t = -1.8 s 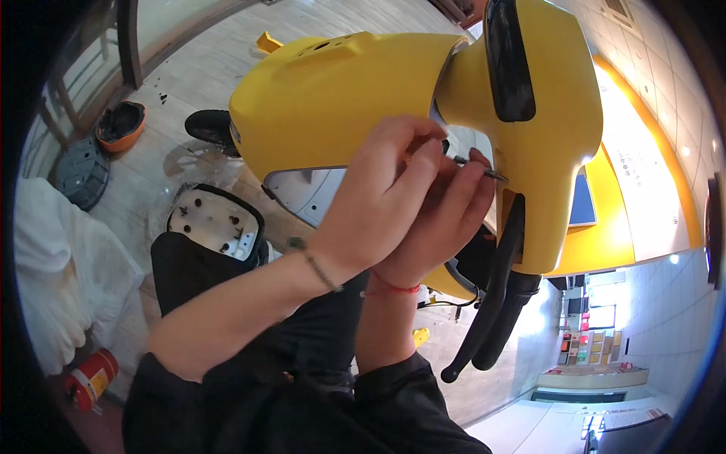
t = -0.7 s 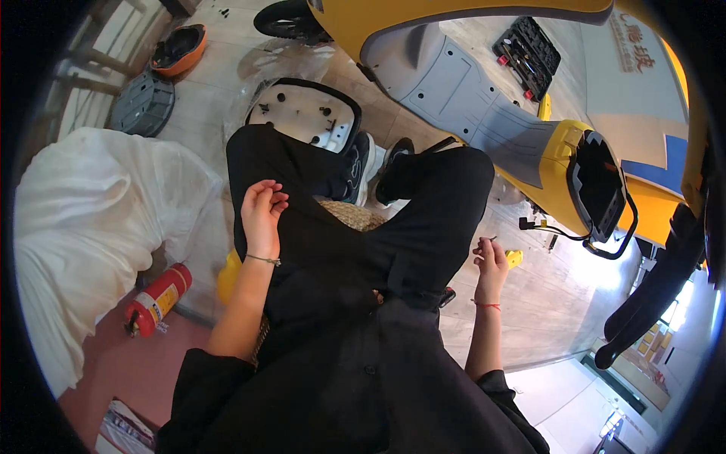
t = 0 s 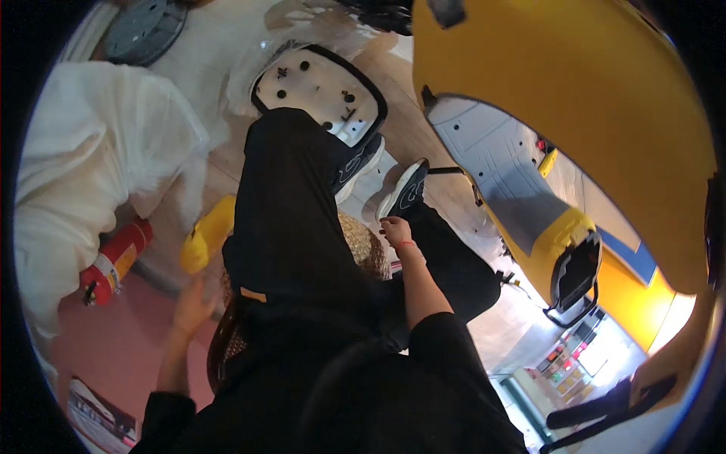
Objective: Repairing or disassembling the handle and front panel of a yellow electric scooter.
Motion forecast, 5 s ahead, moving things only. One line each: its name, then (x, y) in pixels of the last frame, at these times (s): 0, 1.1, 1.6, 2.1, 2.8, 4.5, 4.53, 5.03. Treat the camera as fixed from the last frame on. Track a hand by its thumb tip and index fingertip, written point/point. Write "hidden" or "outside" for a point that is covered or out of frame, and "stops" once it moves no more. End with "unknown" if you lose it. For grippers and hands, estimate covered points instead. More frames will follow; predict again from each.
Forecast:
thin metal screwdriver bit: hidden hidden hidden hidden (338, 205) (516, 365) (517, 366) (517, 384)
left hand: (218, 290)/(209, 271) (230, 387)/(218, 383) (230, 387)/(218, 382) (230, 384)/(217, 378) (325, 221)/(338, 212) (486, 373)/(489, 364) (486, 375)/(489, 367) (489, 394)/(497, 397)
right hand: (385, 221)/(382, 219) (386, 182)/(391, 186) (387, 180)/(395, 174) (396, 170)/(397, 170) (351, 201)/(343, 198) (543, 367)/(552, 352) (544, 369)/(552, 354) (546, 378)/(550, 368)

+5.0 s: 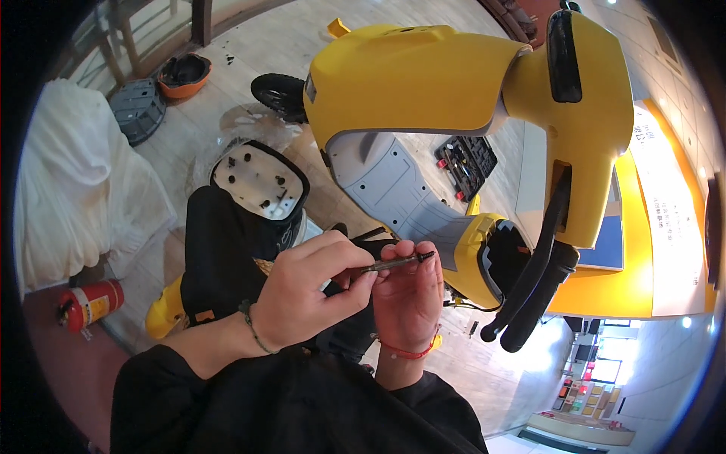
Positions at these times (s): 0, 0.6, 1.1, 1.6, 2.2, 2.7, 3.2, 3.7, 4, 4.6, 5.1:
thin metal screwdriver bit: (390, 263) (395, 261) (412, 257) (434, 236) (487, 163) (518, 141) (523, 141) (528, 144) stops
small black screw: (425, 255) (428, 256) (447, 256) (472, 232) (516, 160) (543, 142) (551, 146) (554, 147) stops
left hand: (364, 274)/(366, 265) (373, 269)/(372, 271) (392, 264)/(394, 252) (411, 246)/(409, 234) (462, 172)/(463, 163) (496, 148)/(499, 137) (509, 146)/(512, 136) (507, 149)/(515, 138) stops
right hand: (433, 265)/(422, 247) (433, 266)/(422, 248) (444, 263)/(434, 244) (468, 244)/(454, 225) (513, 176)/(501, 147) (545, 158)/(538, 133) (549, 158)/(540, 132) (554, 162)/(544, 138) stops

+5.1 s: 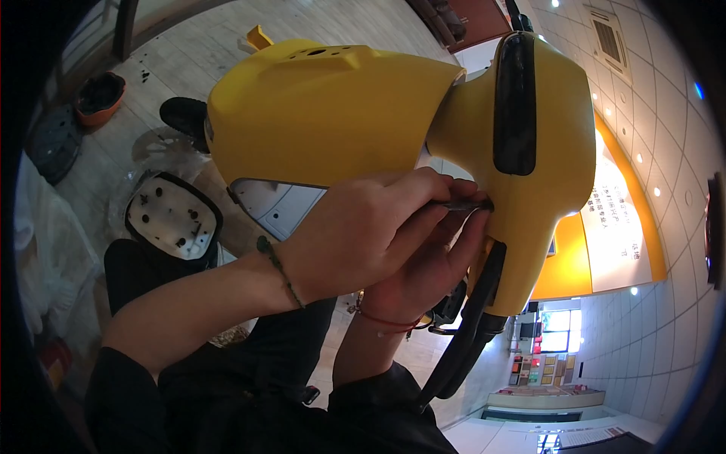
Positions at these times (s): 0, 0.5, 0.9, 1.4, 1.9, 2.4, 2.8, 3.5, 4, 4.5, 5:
thin metal screwdriver bit: (461, 205) (463, 207) (459, 204) (464, 201) (466, 200) (470, 200) (476, 201) (479, 202) (479, 203) (480, 209) (486, 208)
left hand: (433, 217)/(439, 197) (430, 217)/(441, 199) (432, 216)/(441, 199) (437, 206)/(455, 194) (444, 211)/(454, 198) (458, 211)/(466, 201) (468, 209)/(477, 202) (484, 216)/(487, 202) (488, 218)/(486, 207) (487, 219)/(486, 205) (494, 225)/(487, 209)
right hand: (482, 221)/(480, 196) (487, 229)/(481, 196) (461, 248)/(448, 207) (459, 317)/(463, 304) (519, 275)/(577, 232) (508, 257)/(579, 211) (514, 256)/(580, 214) unknown

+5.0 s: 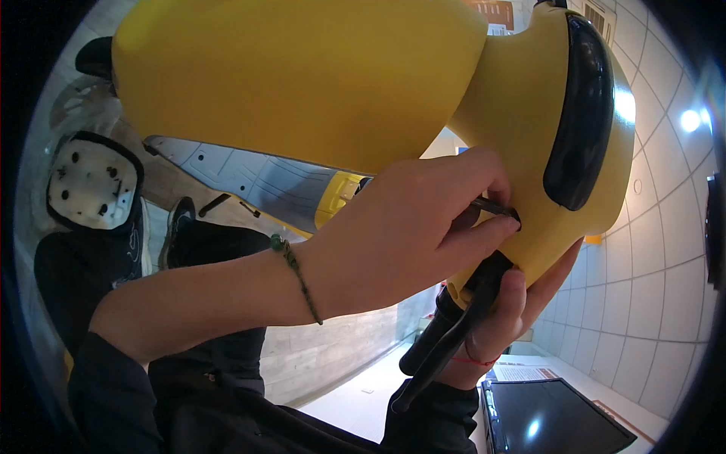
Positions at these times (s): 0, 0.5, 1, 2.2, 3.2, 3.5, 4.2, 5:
thin metal screwdriver bit: (491, 205) (488, 209) (497, 211) (504, 213) (494, 214) (492, 212) (492, 212) (496, 219)
left hand: (499, 230)/(492, 206) (498, 231)/(489, 211) (495, 225)/(488, 207) (495, 203)/(465, 210) (484, 215)/(471, 204) (479, 207)/(472, 206) (476, 216)/(475, 214) (483, 214)/(468, 237)
right hand: (522, 276)/(572, 227) (522, 276)/(572, 225) (524, 276)/(572, 228) (516, 275)/(569, 224) (501, 270)/(565, 226) (501, 268)/(565, 227) (508, 270)/(569, 226) (512, 276)/(568, 228)

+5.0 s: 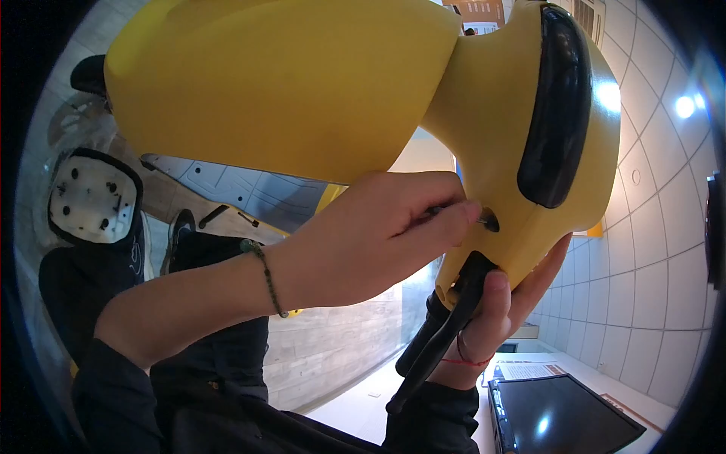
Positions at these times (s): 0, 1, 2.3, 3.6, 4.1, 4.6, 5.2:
thin metal screwdriver bit: (481, 218) (509, 239) (495, 238) (478, 224) (482, 224) (480, 224) (476, 221)
left hand: (467, 214)/(454, 238) (491, 260)/(480, 247) (477, 257)/(468, 244) (461, 242)/(459, 222) (457, 239)/(459, 221) (461, 240)/(456, 226) (465, 239)/(459, 225)

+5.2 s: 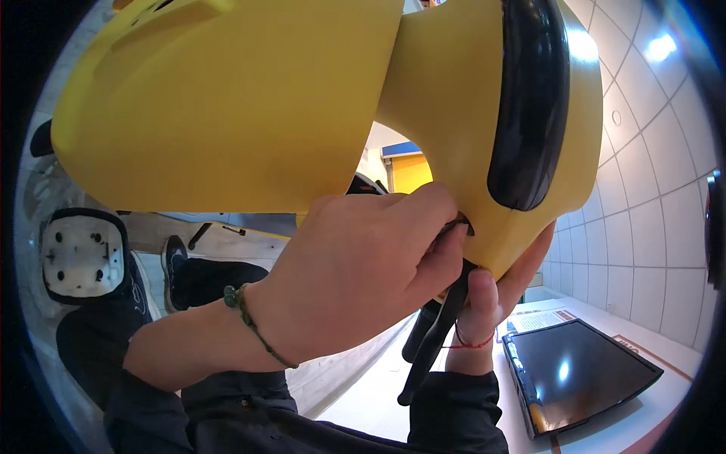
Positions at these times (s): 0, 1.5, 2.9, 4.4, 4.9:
thin metal screwdriver bit: (457, 221) (460, 213) (450, 221) (466, 215) (443, 210)
left hand: (448, 241)/(440, 229) (448, 224)/(440, 225) (448, 236)/(442, 217) (457, 207)/(437, 215) (428, 213)/(429, 213)
right hand: (476, 269)/(546, 201) (485, 267)/(548, 199) (494, 272)/(548, 201) (494, 267)/(547, 196) (480, 264)/(546, 198)

